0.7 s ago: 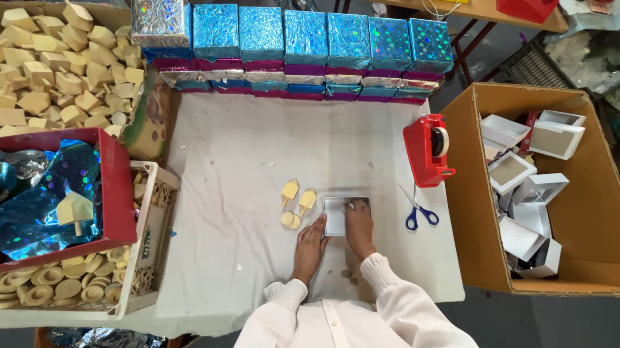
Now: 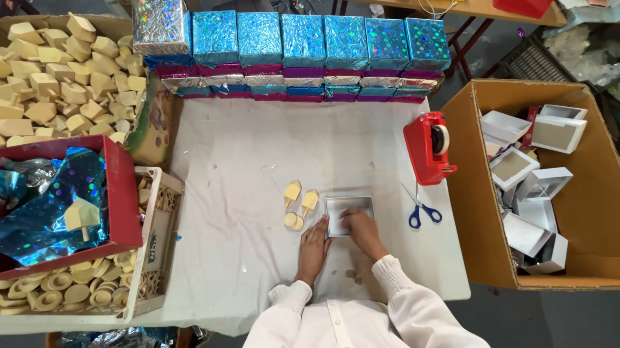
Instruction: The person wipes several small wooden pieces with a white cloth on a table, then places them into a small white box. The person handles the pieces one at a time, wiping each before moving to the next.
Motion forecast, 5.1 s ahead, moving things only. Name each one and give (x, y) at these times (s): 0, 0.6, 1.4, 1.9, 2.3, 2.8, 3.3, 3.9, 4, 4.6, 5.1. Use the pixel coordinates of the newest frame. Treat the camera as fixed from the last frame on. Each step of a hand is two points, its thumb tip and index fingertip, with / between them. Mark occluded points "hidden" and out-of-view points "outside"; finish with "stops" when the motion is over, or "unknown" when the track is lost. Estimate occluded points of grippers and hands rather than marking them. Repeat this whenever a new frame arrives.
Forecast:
small white cloth: (345, 217) (340, 210) (345, 228) (338, 208) (357, 207) (335, 215) (337, 210) (362, 205) (361, 206) (337, 227) (341, 225)
right hand: (343, 229)/(337, 227) (341, 217)/(334, 212) (350, 230)/(344, 227) (338, 221)/(331, 214) (353, 224)/(351, 207) (341, 226)/(330, 217) (340, 222)/(328, 214) (357, 218)/(356, 203) (357, 216)/(357, 203) (340, 230)/(336, 223) (344, 230)/(332, 225)

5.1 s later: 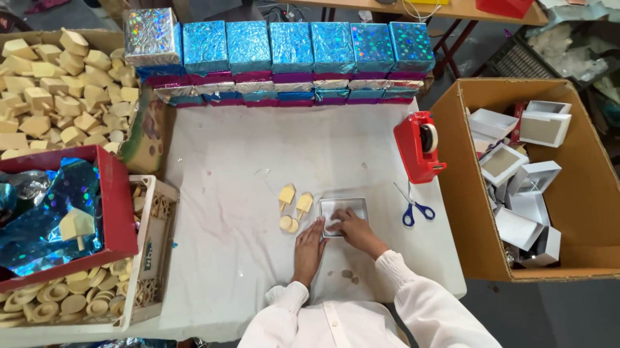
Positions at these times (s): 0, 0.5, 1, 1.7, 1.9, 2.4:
small white cloth: (338, 226) (383, 228) (384, 238) stops
wooden spinning top piece: (304, 203) (304, 203) (304, 203) (308, 205) (328, 199) (337, 210)
left hand: (328, 239)/(322, 219) (332, 239)/(327, 219) (303, 213)/(309, 196) (304, 223)/(311, 195) (329, 219)/(328, 188) (334, 228)/(335, 207)
right hand: (341, 231)/(329, 226) (395, 216)/(391, 217) (393, 226)/(391, 227) stops

